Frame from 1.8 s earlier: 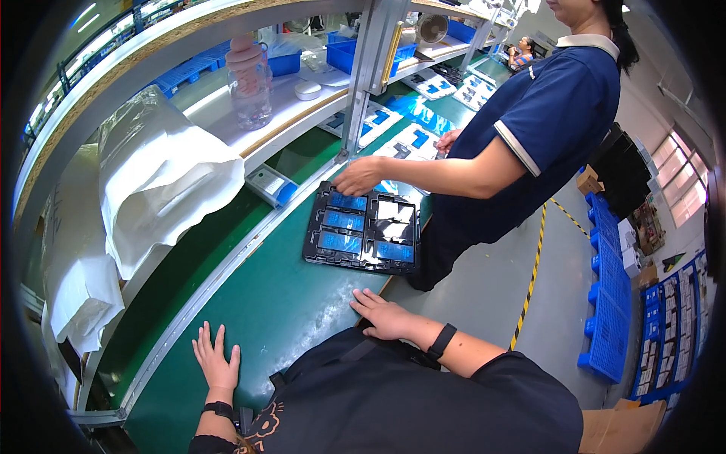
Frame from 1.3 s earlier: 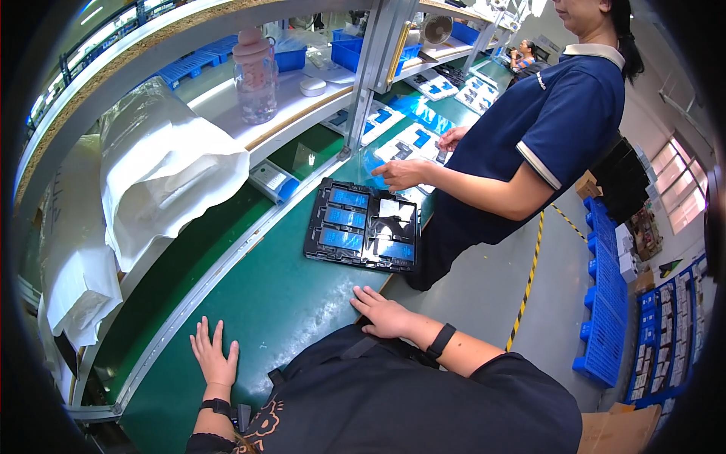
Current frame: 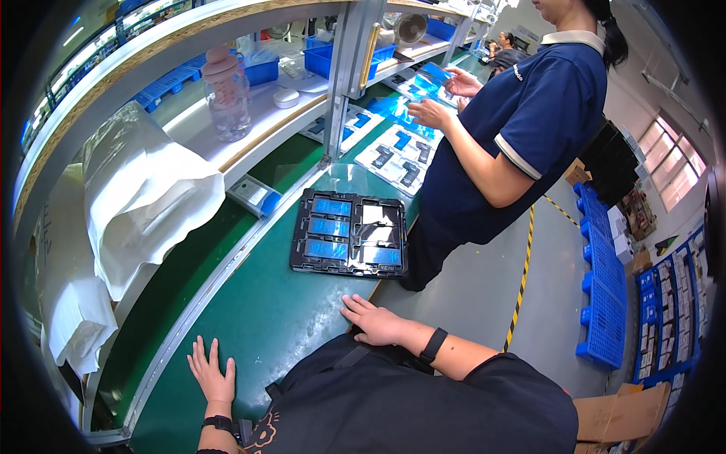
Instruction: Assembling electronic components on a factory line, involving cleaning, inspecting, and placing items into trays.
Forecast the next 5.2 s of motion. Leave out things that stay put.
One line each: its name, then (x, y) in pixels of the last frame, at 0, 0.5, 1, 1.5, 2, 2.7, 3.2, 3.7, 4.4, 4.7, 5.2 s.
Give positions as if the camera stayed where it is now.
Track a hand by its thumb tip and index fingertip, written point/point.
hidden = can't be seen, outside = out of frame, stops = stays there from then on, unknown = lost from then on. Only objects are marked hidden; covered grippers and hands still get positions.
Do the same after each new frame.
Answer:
clear plastic film sheet: (354, 180) (354, 180) (354, 180) (354, 180) (354, 180) (354, 180) (354, 180) (354, 180) (312, 212) (270, 362) outside
left hand: (229, 364)/(214, 342) (229, 364)/(213, 342) (229, 364)/(214, 342) (229, 364)/(214, 342) (229, 364)/(214, 341) (230, 365)/(214, 343) (230, 365)/(214, 343) (234, 367)/(218, 346) (237, 360)/(216, 340) (279, 372)/(278, 357) outside

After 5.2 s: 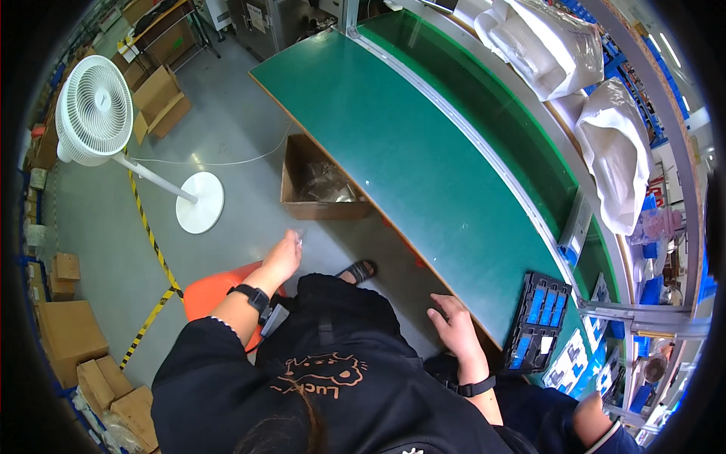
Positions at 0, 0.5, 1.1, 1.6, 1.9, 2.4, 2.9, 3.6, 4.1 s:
black plastic tray with blue components: (538, 323) (538, 323) (538, 323) (538, 323) (538, 323) (538, 323) (517, 319) (521, 320) (523, 316)
clear plastic film sheet: (299, 238) (306, 199) hidden hidden hidden hidden hidden hidden hidden
left hand: (301, 246)/(298, 240) (310, 205)/(303, 193) (313, 200)/(310, 195) (290, 199)/(283, 198) (311, 221)/(309, 221) (439, 173)/(441, 155) (436, 172)/(439, 151) (432, 172)/(435, 150) unknown
right hand: (432, 313)/(435, 297) (425, 339)/(431, 324) (397, 310)/(407, 296) (397, 301)/(397, 297) (431, 308)/(432, 311) (491, 353)/(510, 351) (491, 357)/(480, 366) (501, 358)/(488, 362) (501, 351)/(485, 348)

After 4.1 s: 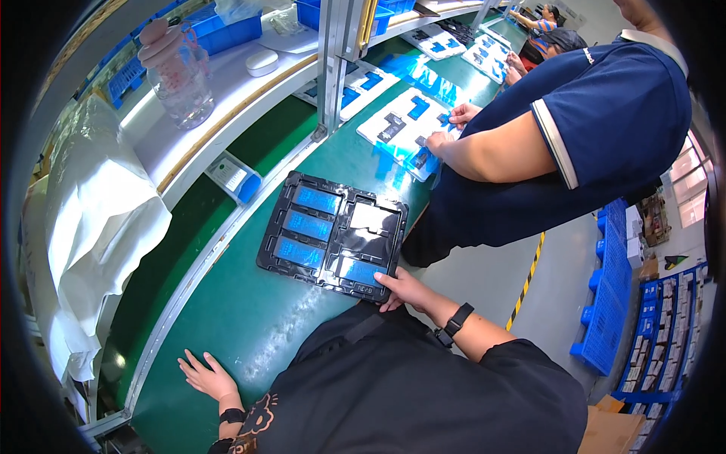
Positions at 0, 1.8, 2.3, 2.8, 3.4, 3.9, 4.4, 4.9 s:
right hand: (376, 273)/(375, 278) (371, 221)/(372, 219) (371, 232)/(367, 225) (372, 231)/(373, 226) (433, 428)/(330, 416) outside outside (354, 246)/(355, 237)

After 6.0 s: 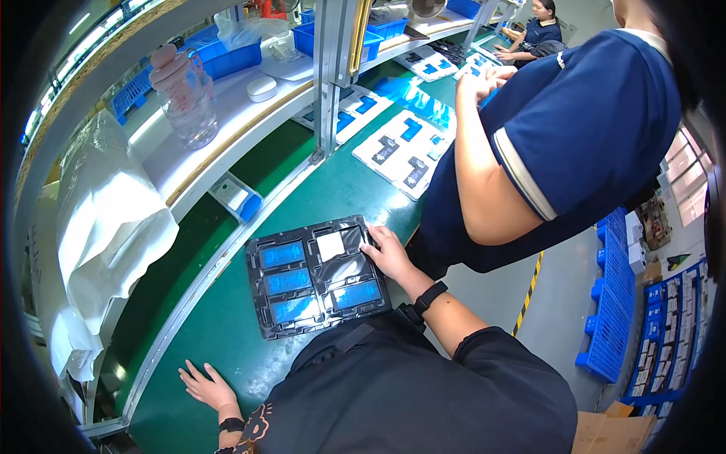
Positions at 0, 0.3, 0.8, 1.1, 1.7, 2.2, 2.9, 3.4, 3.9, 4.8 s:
right hand: (367, 245)/(370, 225) (391, 247)/(386, 227) (401, 267)/(389, 233) (394, 266)/(387, 233) (391, 263)/(386, 234) stops

